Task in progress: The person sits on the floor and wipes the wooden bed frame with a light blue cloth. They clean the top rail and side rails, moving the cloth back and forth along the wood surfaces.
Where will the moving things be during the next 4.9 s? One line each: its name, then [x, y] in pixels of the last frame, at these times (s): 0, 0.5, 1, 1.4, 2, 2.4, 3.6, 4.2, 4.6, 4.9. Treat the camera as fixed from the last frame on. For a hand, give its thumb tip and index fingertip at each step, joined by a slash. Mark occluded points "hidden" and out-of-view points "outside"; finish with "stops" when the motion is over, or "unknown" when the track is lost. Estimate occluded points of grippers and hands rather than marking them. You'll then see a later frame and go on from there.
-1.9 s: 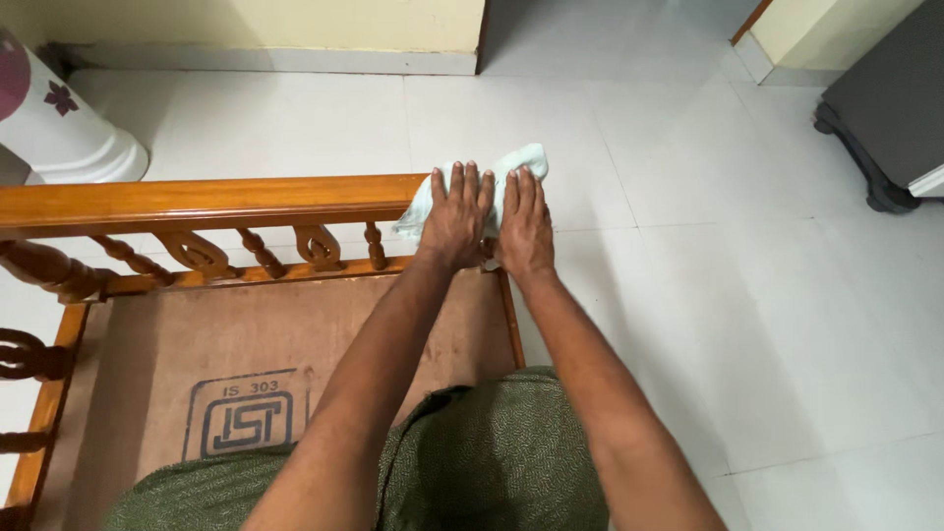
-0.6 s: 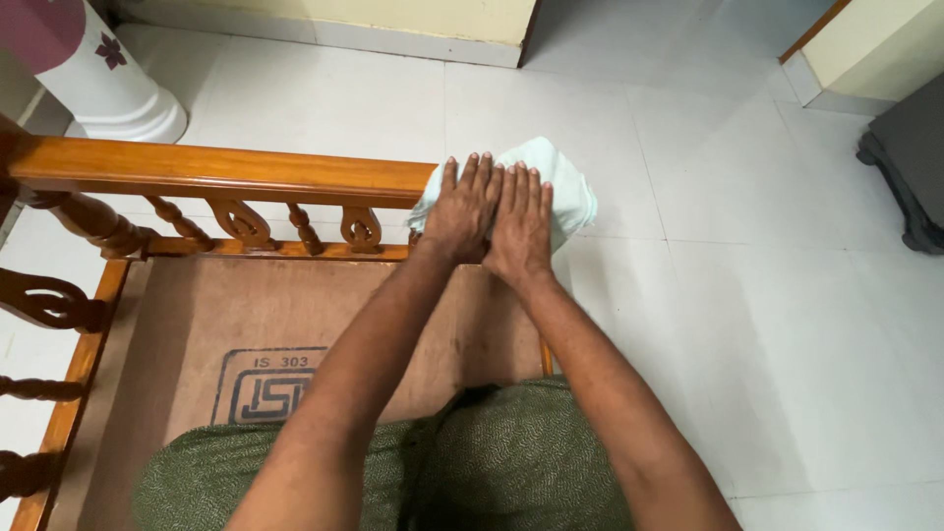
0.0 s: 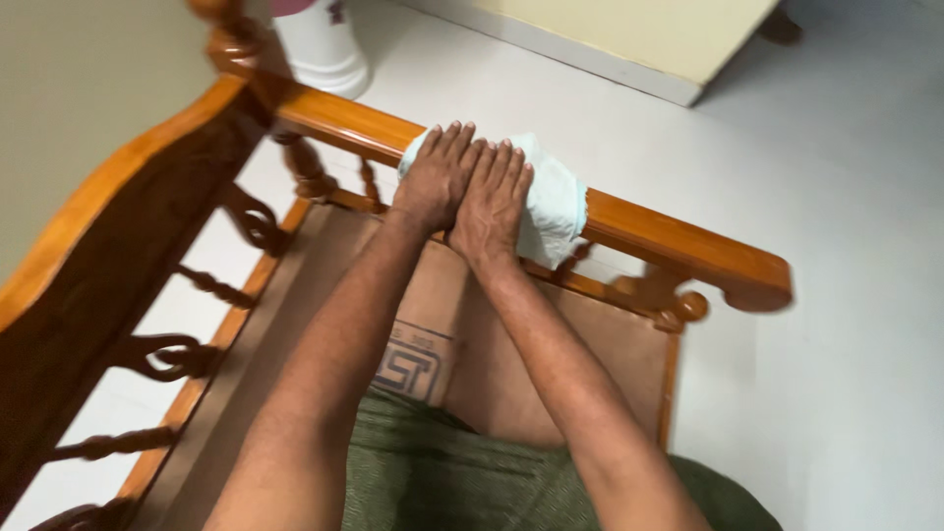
light blue cloth: [509, 192] [390, 150] [371, 158] [381, 160] [372, 157] [370, 152] [192, 67] [213, 66] [224, 52] [202, 62]
left hand: [470, 182]/[480, 138] [329, 121]/[330, 86] [335, 129]/[330, 95] [340, 115]/[337, 82] [341, 132]/[322, 81] [335, 132]/[320, 98] outside outside [229, 51]/[176, 42] [181, 109]/[168, 101]
right hand: [464, 208]/[494, 145] [333, 171]/[339, 95] [338, 165]/[351, 103] [328, 65]/[370, 107] [318, 76]/[354, 113] [328, 88]/[362, 109] [164, 1]/outside [203, 36]/[205, 15] [220, 85]/outside [240, 43]/[252, 1]

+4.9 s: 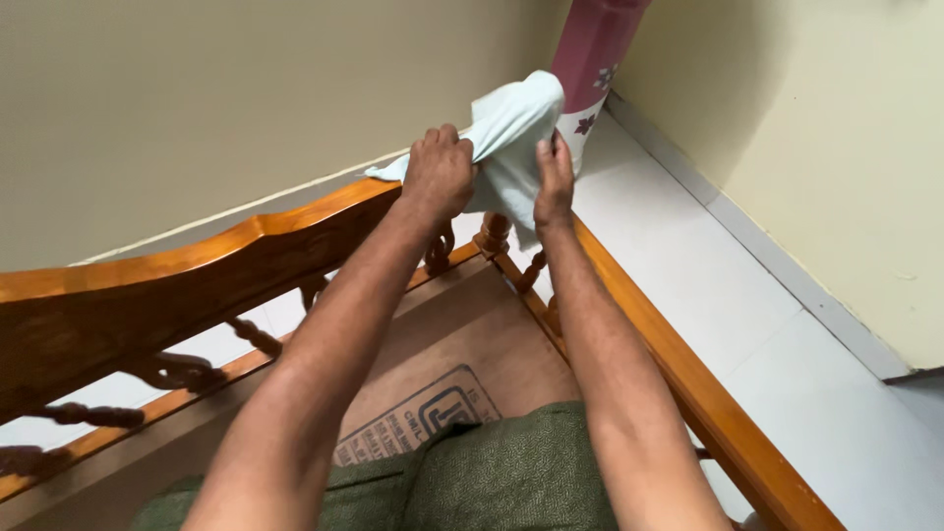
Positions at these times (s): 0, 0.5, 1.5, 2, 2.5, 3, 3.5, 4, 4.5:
light blue cloth: [501, 148] [391, 189] [398, 188] [411, 185] [420, 197] [366, 189] [195, 262] [314, 216] [392, 189]
left hand: [469, 170]/[463, 160] [345, 188]/[331, 175] [353, 124]/[345, 154] [388, 192]/[383, 155] [400, 168]/[398, 172] [346, 177]/[340, 168] [164, 253]/[122, 202] [319, 240]/[315, 168] [405, 212]/[405, 157]
right hand: [538, 150]/[554, 123] [429, 158]/[440, 130] [428, 140]/[427, 122] [418, 206]/[403, 135] [421, 197]/[412, 167] [349, 210]/[346, 164] [187, 276]/[168, 218] [312, 217]/[326, 172] [405, 183]/[426, 152]

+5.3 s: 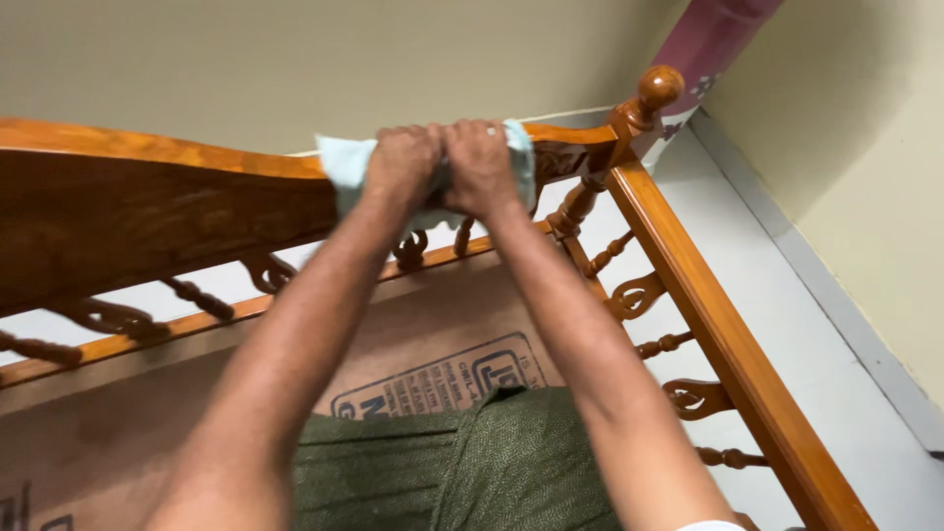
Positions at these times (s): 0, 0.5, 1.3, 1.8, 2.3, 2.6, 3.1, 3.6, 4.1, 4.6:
light blue cloth: [435, 174] [389, 182] [529, 162] [478, 165] [395, 180] [510, 173] [559, 171] [364, 178] [493, 158] [563, 170]
left hand: [425, 155]/[424, 139] [364, 188]/[379, 130] [551, 152]/[553, 121] [444, 171]/[450, 142] [395, 212]/[359, 159] [473, 187]/[478, 154] [540, 149]/[537, 142] [331, 175]/[327, 159] [465, 170]/[465, 141] [542, 168]/[543, 154]
right hand: [426, 190]/[442, 132] [404, 223]/[398, 145] [540, 167]/[578, 126] [457, 188]/[504, 123] [414, 202]/[424, 148] [534, 186]/[546, 147] [566, 178]/[573, 149] [374, 187]/[383, 144] [490, 163]/[502, 128] [558, 182]/[562, 153]

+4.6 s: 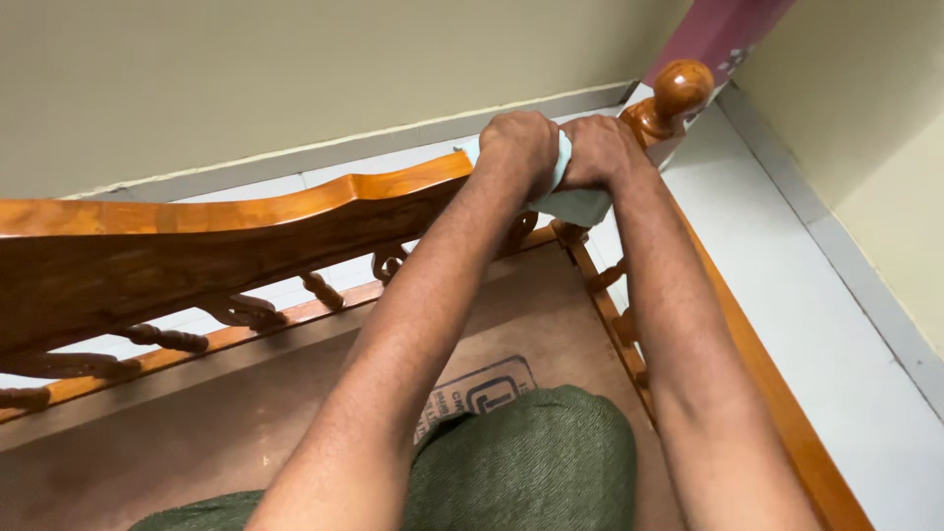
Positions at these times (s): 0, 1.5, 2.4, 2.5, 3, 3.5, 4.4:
light blue cloth: [558, 170] [452, 179] [528, 167] [493, 169] [147, 218] outside [328, 193]
left hand: [532, 170]/[534, 151] [431, 176]/[442, 110] [508, 145]/[506, 138] [467, 154]/[464, 144] [104, 182]/[96, 164] outside [294, 188]/[288, 172]
right hand: [552, 184]/[557, 149] [449, 157]/[451, 125] [533, 172]/[538, 134] [493, 178]/[505, 140] [147, 238]/[128, 166] outside [306, 229]/[331, 164]

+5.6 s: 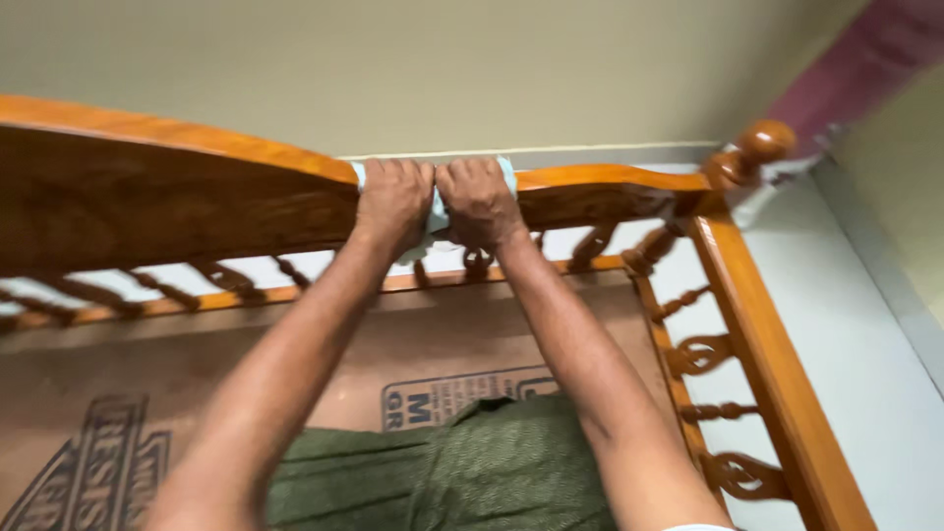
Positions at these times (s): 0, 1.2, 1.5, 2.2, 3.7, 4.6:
light blue cloth: [435, 204] [665, 193] [663, 195] [669, 255] [661, 253] [675, 265]
left hand: [418, 195]/[416, 174] [649, 199]/[672, 166] [632, 251]/[653, 225] [641, 265]/[642, 245] [656, 232]/[659, 237] [661, 230]/[664, 232]
right hand: [442, 194]/[446, 168] [668, 201]/[678, 162] [674, 247]/[672, 213] [654, 268]/[652, 255] [677, 264]/[666, 258] [666, 258]/[660, 250]

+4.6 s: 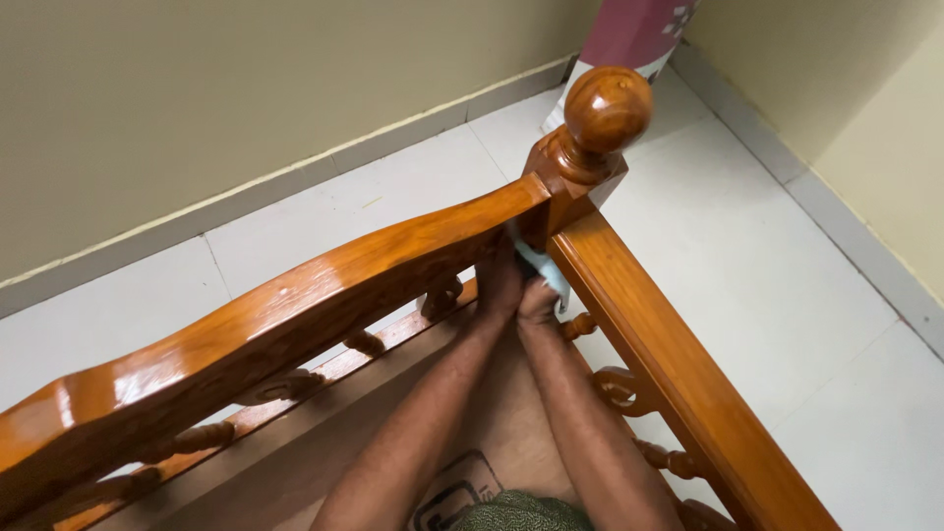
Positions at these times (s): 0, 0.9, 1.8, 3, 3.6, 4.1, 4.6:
light blue cloth: [540, 268] [524, 273] [511, 276] [267, 288] [367, 258] outside outside
left hand: [506, 237]/[513, 232] [496, 263]/[503, 247] [399, 332]/[391, 314] [275, 362]/[224, 259] [305, 266]/[299, 227] outside outside
right hand: [529, 258]/[520, 247] [529, 272]/[525, 273] [487, 213]/[454, 191] [285, 321]/[240, 233] [366, 282]/[378, 212] outside outside

